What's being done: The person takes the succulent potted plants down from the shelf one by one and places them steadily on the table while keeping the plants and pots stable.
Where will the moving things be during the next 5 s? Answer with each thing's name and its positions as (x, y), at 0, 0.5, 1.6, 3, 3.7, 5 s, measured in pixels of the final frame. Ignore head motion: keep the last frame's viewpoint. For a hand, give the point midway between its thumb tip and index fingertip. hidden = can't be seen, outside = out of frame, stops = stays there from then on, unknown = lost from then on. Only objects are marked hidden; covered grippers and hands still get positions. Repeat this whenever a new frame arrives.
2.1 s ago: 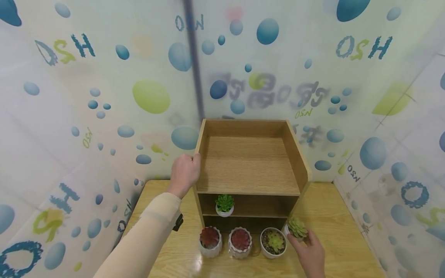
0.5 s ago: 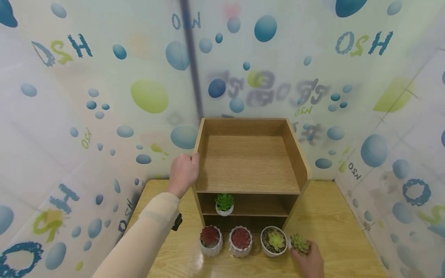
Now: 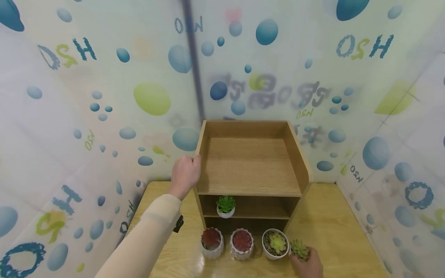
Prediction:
right hand: (295, 253) (293, 255) (293, 258) (293, 259) (299, 243) (308, 192)

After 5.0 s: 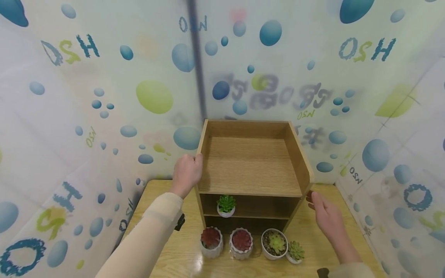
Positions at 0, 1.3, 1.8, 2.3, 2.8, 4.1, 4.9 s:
left hand: (194, 163) (194, 163) (194, 163) (194, 163) (194, 163) (193, 170) (196, 177)
right hand: (309, 193) (307, 168) (304, 162) stops

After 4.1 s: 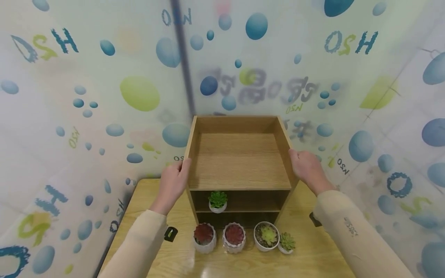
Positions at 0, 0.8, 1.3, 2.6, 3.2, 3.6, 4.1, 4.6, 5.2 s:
left hand: (182, 168) (186, 175) (183, 183) (201, 202) (209, 200) (215, 198) stops

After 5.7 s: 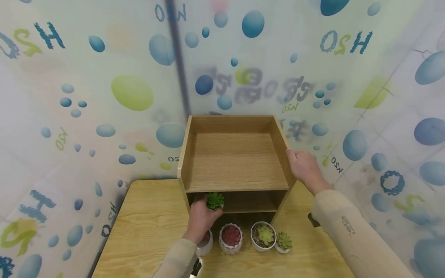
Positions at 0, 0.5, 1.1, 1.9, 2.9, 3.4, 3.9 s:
bright green succulent in white pot: (215, 202) (214, 205) (214, 209) (212, 218) (211, 226) (212, 230) (213, 235)
left hand: (212, 200) (213, 207) (211, 213) (210, 220) (209, 229) (210, 233) (212, 237)

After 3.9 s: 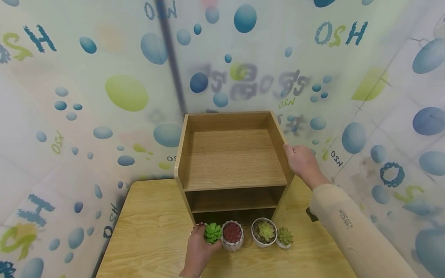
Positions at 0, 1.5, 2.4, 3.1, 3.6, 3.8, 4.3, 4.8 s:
bright green succulent in white pot: (213, 233) (215, 242) (218, 248) (220, 253) (221, 254) stops
left hand: (211, 236) (215, 245) (217, 250) (217, 251) (218, 256) stops

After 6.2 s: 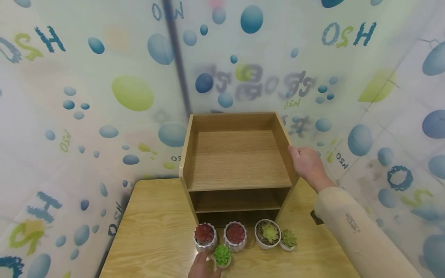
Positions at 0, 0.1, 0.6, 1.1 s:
left hand: (213, 261) (212, 261) (207, 254) (198, 244)

